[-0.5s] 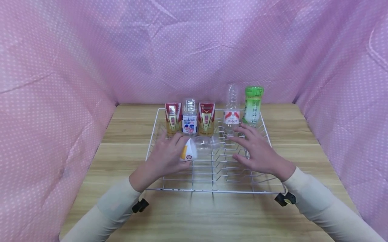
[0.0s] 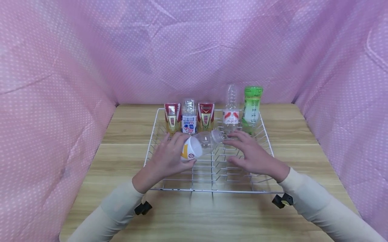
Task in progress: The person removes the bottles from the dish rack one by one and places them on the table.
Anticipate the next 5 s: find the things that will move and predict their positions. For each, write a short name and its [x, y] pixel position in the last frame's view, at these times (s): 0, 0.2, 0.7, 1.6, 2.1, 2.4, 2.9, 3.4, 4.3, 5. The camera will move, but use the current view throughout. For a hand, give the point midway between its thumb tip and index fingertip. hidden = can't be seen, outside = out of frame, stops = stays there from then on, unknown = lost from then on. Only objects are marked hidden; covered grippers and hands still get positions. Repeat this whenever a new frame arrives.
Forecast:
clear bottle with white and orange label: [193, 147] [195, 147] [199, 147] [201, 148] [205, 149] [208, 149] [215, 145] [224, 139] [253, 125] [274, 117]
left hand: [191, 150] [193, 150] [197, 151] [199, 152] [201, 152] [203, 154] [203, 153] [196, 147] [181, 139] [177, 138]
right hand: [224, 151] [222, 152] [209, 157] [200, 152] [201, 151] [204, 154] [211, 148] [220, 141] [251, 125] [274, 117]

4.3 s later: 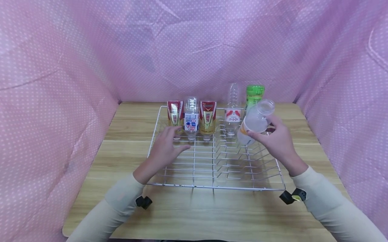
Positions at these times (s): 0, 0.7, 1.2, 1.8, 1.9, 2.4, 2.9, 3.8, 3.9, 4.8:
clear bottle with white and orange label: [255, 123] [276, 115] [284, 112] [285, 115] [285, 115] [281, 122] [279, 126] [277, 128] stops
left hand: [184, 137] [179, 136] [178, 135] [172, 127] [170, 125] [165, 122] [166, 116] [173, 124] stops
right hand: [253, 123] [275, 116] [283, 113] [284, 116] [283, 117] [279, 125] [279, 129] [277, 130] [277, 130] [306, 119]

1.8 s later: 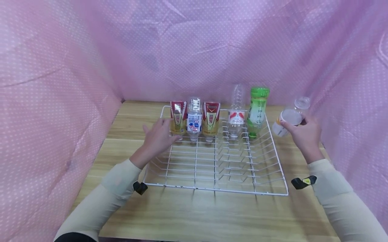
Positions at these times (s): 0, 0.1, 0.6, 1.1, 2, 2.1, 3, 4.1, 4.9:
clear bottle with white and orange label: [290, 118] [290, 119] [286, 125] [284, 130] [281, 131] stops
red and gold label tea bottle: [178, 119] [178, 119] [178, 119] [178, 119] [179, 122] [179, 122] [177, 122] [169, 116] [156, 93]
left hand: [175, 128] [173, 125] [168, 122] [169, 116] [176, 124] [176, 125] [175, 125] [169, 117] [155, 92]
right hand: [288, 119] [287, 120] [284, 128] [283, 132] [281, 134] [281, 134] [312, 123] [307, 126] [301, 127]

